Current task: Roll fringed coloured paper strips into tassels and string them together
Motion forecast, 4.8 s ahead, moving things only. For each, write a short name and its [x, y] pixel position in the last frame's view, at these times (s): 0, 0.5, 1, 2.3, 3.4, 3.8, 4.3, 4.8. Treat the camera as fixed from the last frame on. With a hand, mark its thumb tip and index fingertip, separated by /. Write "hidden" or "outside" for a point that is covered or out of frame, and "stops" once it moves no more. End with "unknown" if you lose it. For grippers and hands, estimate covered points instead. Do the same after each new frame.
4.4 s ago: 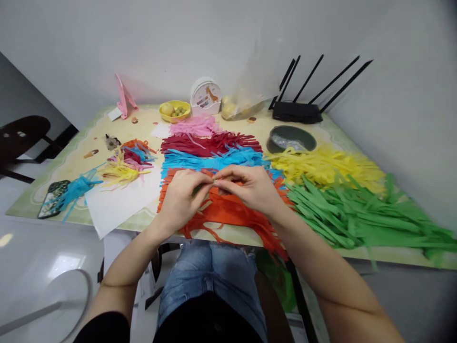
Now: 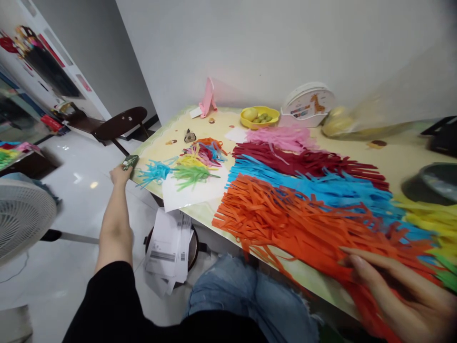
blue paper tassel: [155, 172] [161, 170] [179, 182] [250, 180] stops
orange fringed paper strip: [307, 229] [307, 229] [307, 229] [363, 159] [334, 179] [355, 183] [368, 179] [362, 187]
left hand: [132, 168]/[126, 168] [166, 166]/[166, 165] [193, 187]/[195, 185] [370, 143]/[360, 144] [343, 198]/[398, 164] [375, 184]/[326, 186] [383, 182]/[347, 182] [373, 185]/[396, 173]

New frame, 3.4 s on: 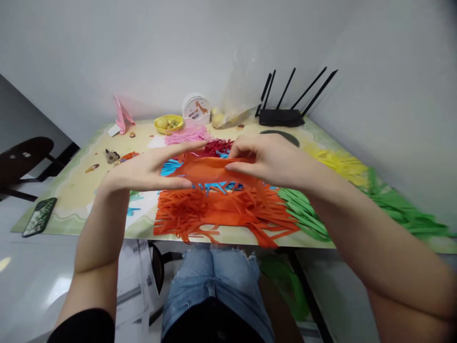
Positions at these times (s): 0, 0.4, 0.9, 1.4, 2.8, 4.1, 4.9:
orange fringed paper strip: [208, 169] [217, 167] [220, 163] [221, 169] [223, 180] [222, 187] [221, 193]
left hand: [196, 185]/[211, 154] [208, 170]/[191, 179] [208, 167]/[198, 173] [205, 171]/[213, 160] [213, 181]/[210, 183] [212, 187]/[211, 192] [202, 195]/[206, 204]
right hand: [229, 165]/[235, 168] [228, 162]/[237, 169] [234, 163]/[246, 168] [237, 170]/[236, 162] [239, 182]/[239, 183] [236, 188]/[231, 188] [241, 197]/[228, 204]

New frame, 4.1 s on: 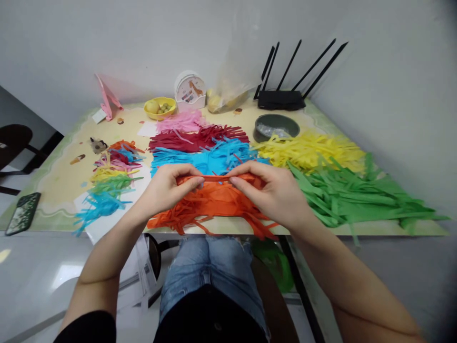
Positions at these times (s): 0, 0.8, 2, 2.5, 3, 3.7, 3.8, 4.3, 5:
orange fringed paper strip: [216, 178] [215, 184] [197, 175] [159, 158] [181, 166] [185, 166] [184, 169] [186, 196] [184, 214]
left hand: [205, 180]/[204, 186] [194, 189]/[198, 199] [196, 161]/[200, 162] [149, 123]/[151, 131] [182, 137]/[183, 144] [196, 155]/[198, 157] [194, 159]/[196, 161] [195, 178]/[192, 179] [186, 195]/[179, 197]
right hand: [232, 180]/[226, 180] [237, 190]/[223, 199] [198, 158]/[197, 159] [260, 105]/[258, 114] unknown

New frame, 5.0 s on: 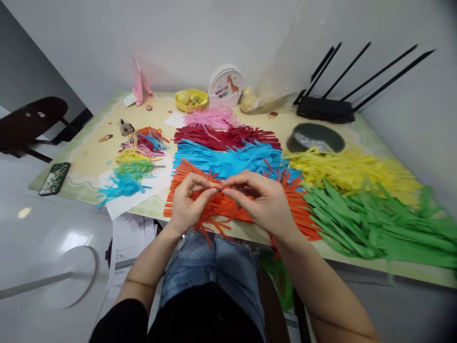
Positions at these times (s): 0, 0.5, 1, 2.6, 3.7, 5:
orange fringed paper strip: [210, 207] [212, 209] [209, 216] [124, 172] stops
dark red fringed paper strip: [226, 137] [226, 137] [226, 137] [227, 135] [211, 124] [250, 156]
left hand: [219, 188]/[209, 189] [225, 194]/[220, 191] [206, 202]/[202, 204] [217, 147]/[216, 147] [193, 98]/[194, 99] [240, 154]/[224, 158]
right hand: [222, 189]/[221, 188] [222, 192]/[219, 195] [215, 194]/[215, 199] [230, 146]/[232, 145] [217, 139]/[218, 132] [276, 149]/[264, 144]

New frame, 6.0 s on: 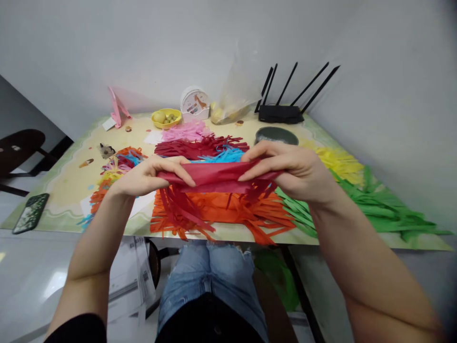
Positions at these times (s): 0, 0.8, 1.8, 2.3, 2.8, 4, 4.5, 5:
dark red fringed paper strip: [216, 176] [218, 179] [217, 179] [219, 182] [215, 183] [215, 189] [216, 179] [215, 187]
left hand: [180, 189]/[191, 188] [205, 184]/[191, 188] [194, 185]/[198, 189] [208, 185]/[208, 180] [205, 187]/[204, 192] [206, 191]/[202, 199] [202, 183]/[210, 179] [201, 193]/[207, 198]
right hand: [260, 171]/[240, 184] [228, 184]/[240, 189] [241, 179]/[236, 185] [236, 184]/[232, 183] [226, 184]/[224, 184] [228, 193]/[215, 181] [226, 182]/[222, 177] [231, 189]/[223, 195]

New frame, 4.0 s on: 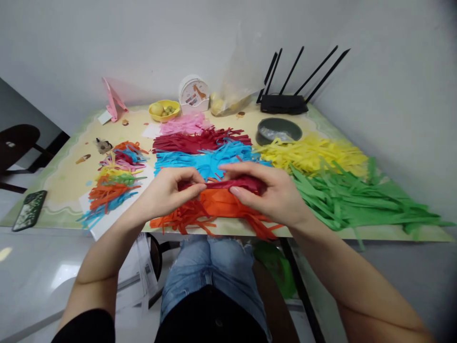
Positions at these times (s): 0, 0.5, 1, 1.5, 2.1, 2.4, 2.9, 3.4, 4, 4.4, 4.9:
dark red fringed paper strip: [216, 185] [217, 175] [216, 183] [218, 186] [211, 178] [207, 160] [185, 135] [187, 150] [191, 154] [188, 164] [188, 171]
left hand: [207, 187]/[202, 195] [202, 178]/[211, 174] [202, 189]/[208, 194] [212, 187]/[214, 195] [201, 177]/[208, 173] [200, 145]/[207, 139] [171, 113]/[170, 113] [189, 135]/[185, 136] [205, 147]/[205, 147] [200, 159]/[202, 159] [199, 168]/[197, 167]
right hand: [229, 188]/[216, 176] [228, 177]/[223, 172] [233, 184]/[224, 191] [236, 191]/[221, 199] [207, 179]/[208, 183] [200, 144]/[202, 145] [268, 114]/[266, 116] unknown

